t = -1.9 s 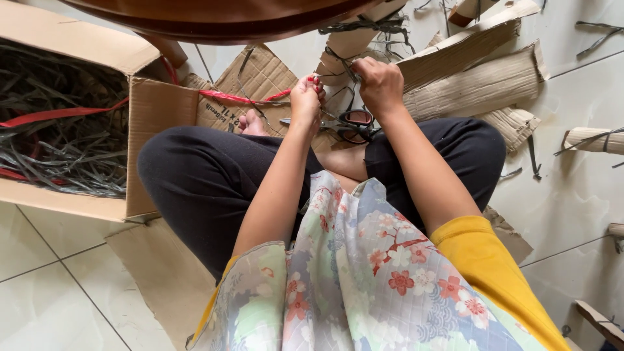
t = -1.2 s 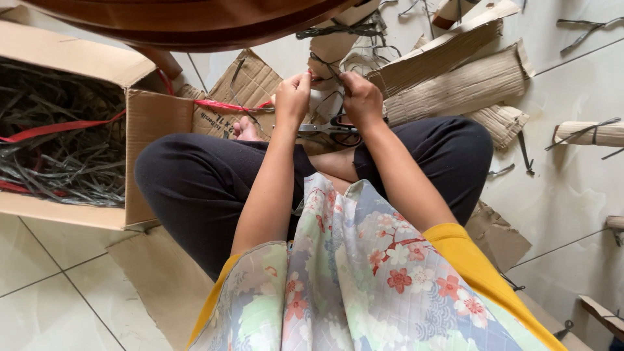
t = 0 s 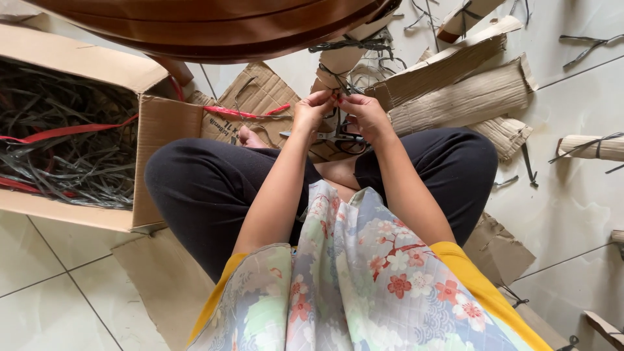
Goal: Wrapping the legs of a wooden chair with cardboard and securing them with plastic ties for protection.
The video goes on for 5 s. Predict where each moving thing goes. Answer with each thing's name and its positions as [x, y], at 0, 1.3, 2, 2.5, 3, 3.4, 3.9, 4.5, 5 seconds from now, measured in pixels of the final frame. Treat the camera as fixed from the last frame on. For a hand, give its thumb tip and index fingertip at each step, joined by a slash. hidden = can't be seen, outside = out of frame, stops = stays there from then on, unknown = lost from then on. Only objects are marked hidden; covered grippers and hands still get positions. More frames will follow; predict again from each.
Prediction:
left hand: [334, 97]/[328, 92] [332, 93]/[330, 93] [334, 96]/[332, 97] [332, 98]/[329, 95] [342, 102]/[339, 98] [337, 103]/[338, 99] [333, 96]/[326, 94] [334, 108]/[332, 103] [341, 94]/[339, 94]
right hand: [336, 102]/[338, 99] [339, 103]/[341, 99] [340, 92]/[341, 91] [344, 90]/[353, 83] [349, 94]/[353, 85] [348, 98]/[352, 82] [358, 93]/[351, 87] [360, 95]/[357, 89] [347, 89]/[349, 83]

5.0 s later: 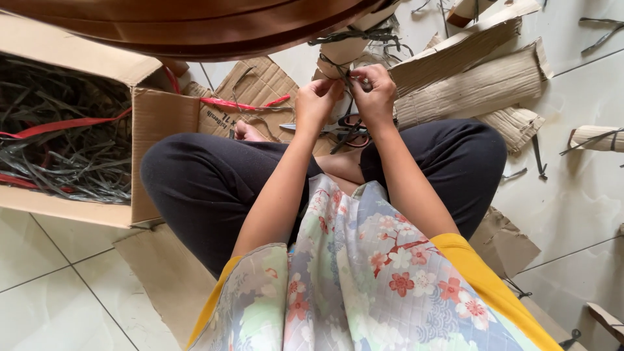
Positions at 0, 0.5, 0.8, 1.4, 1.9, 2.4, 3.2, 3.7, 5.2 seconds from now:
black-and-red-handled scissors: [337, 129] [337, 129] [337, 129] [337, 129] [337, 129] [348, 123] [354, 118] [346, 112] [364, 111]
black plastic tie strip: [346, 80] [342, 81] [339, 83] [336, 83] [335, 93] [327, 92] [325, 91] [327, 91] [309, 101]
left hand: [341, 84]/[339, 85] [335, 88]/[335, 83] [329, 90]/[331, 87] [318, 83]/[319, 83] [325, 95]/[331, 98] [313, 105]/[324, 105] [306, 100]/[316, 97] [313, 105]/[323, 102] [329, 103]/[338, 93]
right hand: [348, 79]/[349, 74] [344, 83]/[340, 87] [342, 89]/[346, 83] [356, 83]/[352, 81] [354, 116]/[349, 111] [372, 129]/[376, 111] [367, 143]/[379, 132] [352, 130]/[371, 133] [375, 130]/[376, 114]

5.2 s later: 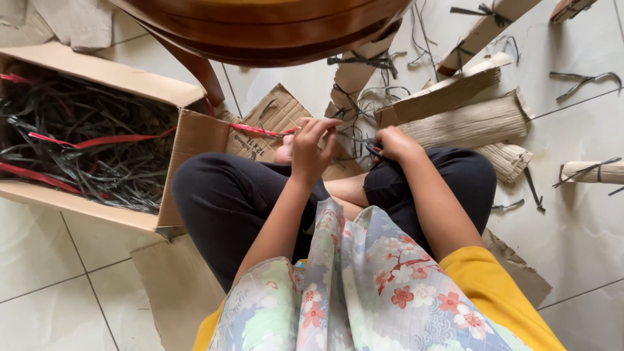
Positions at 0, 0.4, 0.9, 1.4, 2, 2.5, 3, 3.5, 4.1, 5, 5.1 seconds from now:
round wooden chair: [263, 27] [263, 27] [263, 27] outside [243, 16] [257, 15] [215, 23] [127, 48] [160, 58] [267, 32] [272, 31]
black-and-red-handled scissors: [365, 143] [375, 143] [341, 141] stops
black plastic tie strip: [317, 129] [309, 140] [328, 125] [291, 132] hidden hidden hidden hidden [328, 116] [267, 137] [249, 141]
left hand: [334, 132]/[342, 123] [356, 137]/[365, 132] [355, 150]/[356, 156] [322, 137]/[307, 109] [301, 116]/[279, 99] [265, 124]/[251, 119] [315, 151]/[308, 137] [349, 162]/[337, 129] [343, 141]/[344, 118] [269, 147]/[230, 136] [259, 145]/[203, 141]
right hand: [374, 164]/[376, 149] [377, 162]/[383, 144] [357, 110]/[375, 84] [323, 95]/[342, 76] [260, 118]/[283, 104] [215, 134]/[229, 126] [229, 142]/[243, 109] [322, 57]/[340, 44] [340, 73]/[351, 53] [356, 100]/[378, 79] [354, 100]/[388, 81]

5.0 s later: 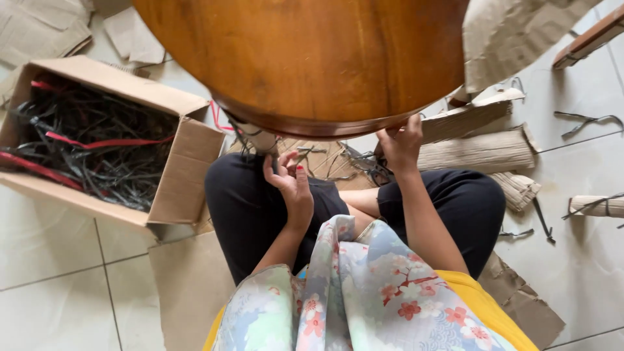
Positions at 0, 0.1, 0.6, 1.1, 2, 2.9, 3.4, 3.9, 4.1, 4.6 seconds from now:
round wooden chair: [312, 68] [317, 67] [316, 70] [316, 66] [293, 59] [308, 63] stops
black plastic tie strip: [300, 158] [284, 161] [281, 177] [294, 168] [361, 162] [332, 179] [347, 181] [363, 183] [370, 185] [390, 199]
short red plastic strip: [269, 133] [269, 133] [269, 133] [269, 133] [269, 133] [269, 133] [271, 131] [332, 135] [344, 142] [353, 142]
left hand: [301, 167]/[268, 155] [292, 164]/[243, 159] [293, 165]/[260, 142] [289, 141]/[273, 128] [365, 169]/[368, 159] [354, 186]/[324, 169] [344, 187]/[322, 178] [368, 196]/[370, 179] [369, 193]/[372, 182] [378, 196]/[380, 204]
right hand: [379, 128]/[400, 111] [377, 129]/[409, 114] [371, 147]/[386, 127] [360, 138]/[376, 126] [361, 137]/[375, 124] [319, 150]/[313, 155] [279, 148]/[295, 149] [348, 145]/[352, 146] [372, 151]/[371, 158] [427, 143]/[415, 149]

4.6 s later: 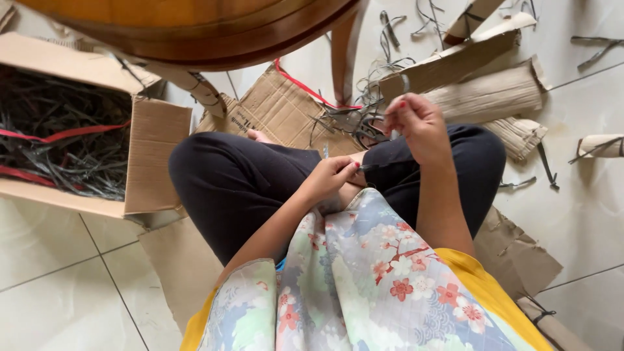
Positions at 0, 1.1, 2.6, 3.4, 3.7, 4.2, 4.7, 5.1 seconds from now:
black plastic tie strip: [369, 168] [517, 149] [519, 49] [406, 54] [433, 56] [435, 58] [437, 55] [427, 88]
long brown cardboard strip: [450, 62] [450, 62] [407, 92] [372, 88] [381, 91] [366, 79] [362, 72] [357, 75]
left hand: [354, 166]/[357, 174] [530, 165]/[541, 155] [395, 118]/[399, 89] [356, 139]/[356, 131] [368, 129]/[355, 89] [375, 102]/[360, 87] [384, 95]/[348, 72] [377, 92]/[363, 72]
right hand: [403, 100]/[390, 109] [500, 178]/[505, 166] [505, 98]/[525, 82] [410, 74]/[419, 57] [418, 76]/[426, 65] [409, 62]/[426, 45] [413, 32]/[446, 23] [414, 60]/[421, 39]

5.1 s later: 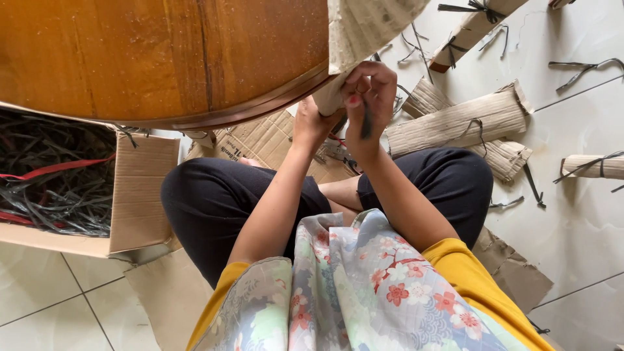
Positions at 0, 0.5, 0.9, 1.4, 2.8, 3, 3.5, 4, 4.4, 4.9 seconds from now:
black plastic tie strip: [368, 115] [391, 98] [397, 83] [377, 58] [375, 81] [359, 88] [323, 105] [292, 120] [404, 50] [407, 58]
long brown cardboard strip: [331, 94] [345, 85] [344, 84] [341, 78] [339, 99] [335, 107] [334, 105] [333, 104] [343, 95] [349, 87]
left hand: [342, 112]/[328, 94] [353, 110]/[321, 87] [355, 109]/[322, 85] [330, 108]/[310, 99] [345, 101]/[334, 101] [324, 101]/[326, 103] [320, 96]/[305, 78] [320, 94]/[315, 87] [328, 100]/[333, 91] [347, 99]/[352, 82]
right hand: [353, 90]/[359, 72] [391, 105]/[400, 98] [386, 89]/[396, 66] [325, 82]/[361, 45] [356, 77]/[361, 59] [346, 90]/[348, 67] [357, 64]/[351, 36] [365, 55]/[369, 39] [379, 57]/[381, 54] [408, 60]/[405, 54]

